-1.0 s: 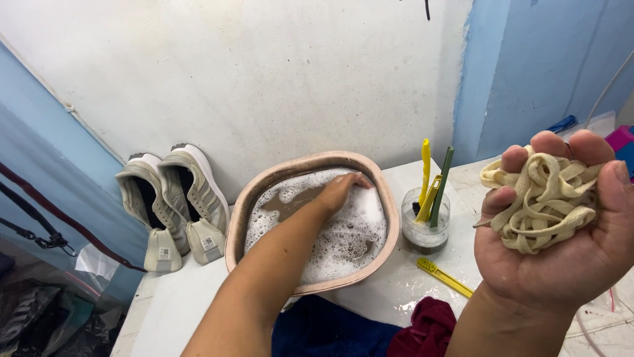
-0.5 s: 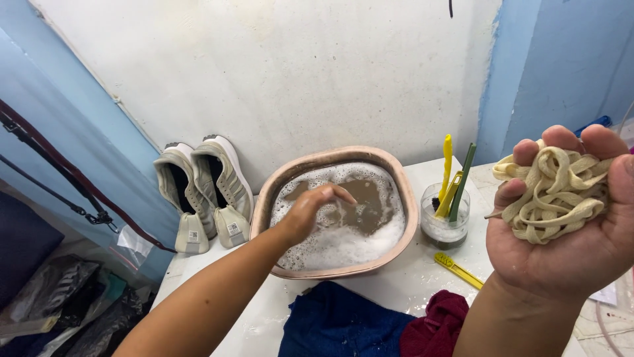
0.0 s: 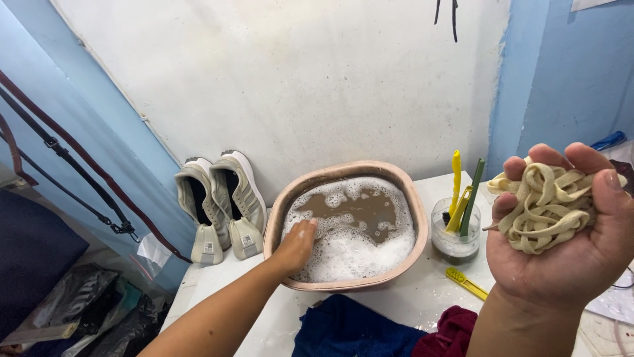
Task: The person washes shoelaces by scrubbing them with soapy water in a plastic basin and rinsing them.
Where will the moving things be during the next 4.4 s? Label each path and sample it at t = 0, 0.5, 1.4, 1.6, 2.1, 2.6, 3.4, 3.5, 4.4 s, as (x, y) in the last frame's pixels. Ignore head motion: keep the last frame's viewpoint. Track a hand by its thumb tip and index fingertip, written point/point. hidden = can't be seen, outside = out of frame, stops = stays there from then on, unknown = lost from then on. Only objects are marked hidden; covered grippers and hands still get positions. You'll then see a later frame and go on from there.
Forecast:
bunch of beige shoelaces: (544, 205) (558, 205) (556, 211) (540, 208) (460, 235) (463, 238) (460, 236) (460, 236) (560, 215)
clear plastic jar with brushes: (456, 233) (456, 233) (456, 233) (456, 233) (424, 238) (428, 245) (419, 247) (419, 248) (435, 243)
left hand: (314, 218)/(311, 219) (364, 209)/(388, 221) (379, 198)/(380, 212) (377, 195)/(377, 210) (374, 195)/(379, 210) (376, 172)/(394, 172) (372, 157)/(391, 169) (378, 157)/(397, 171) (346, 174)/(360, 181)
right hand: (604, 178)/(572, 153) (623, 177)/(591, 152) (622, 183)/(589, 159) (525, 178)/(522, 172) (445, 228)/(433, 221) (456, 230)/(443, 226) (451, 228)/(438, 225) (452, 228)/(438, 224) (574, 176)/(555, 160)

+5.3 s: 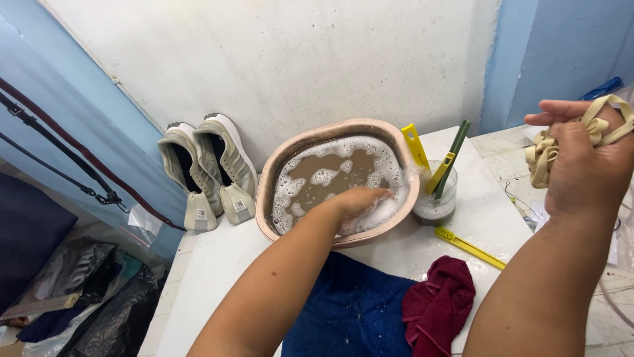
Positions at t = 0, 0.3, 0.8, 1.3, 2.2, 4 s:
bunch of beige shoelaces: (565, 146) (558, 145) (554, 147) (556, 145) (550, 145) (558, 182)
left hand: (391, 190)/(385, 199) (382, 161)/(381, 176) (386, 108)/(399, 118) (398, 107)/(401, 125) (408, 164)/(390, 150) (408, 196)/(402, 165)
right hand: (559, 129)/(547, 108) (553, 128)/(536, 110) (551, 131)/(533, 110) (550, 129)/(532, 109) (545, 128)/(528, 113) (576, 142)/(550, 120)

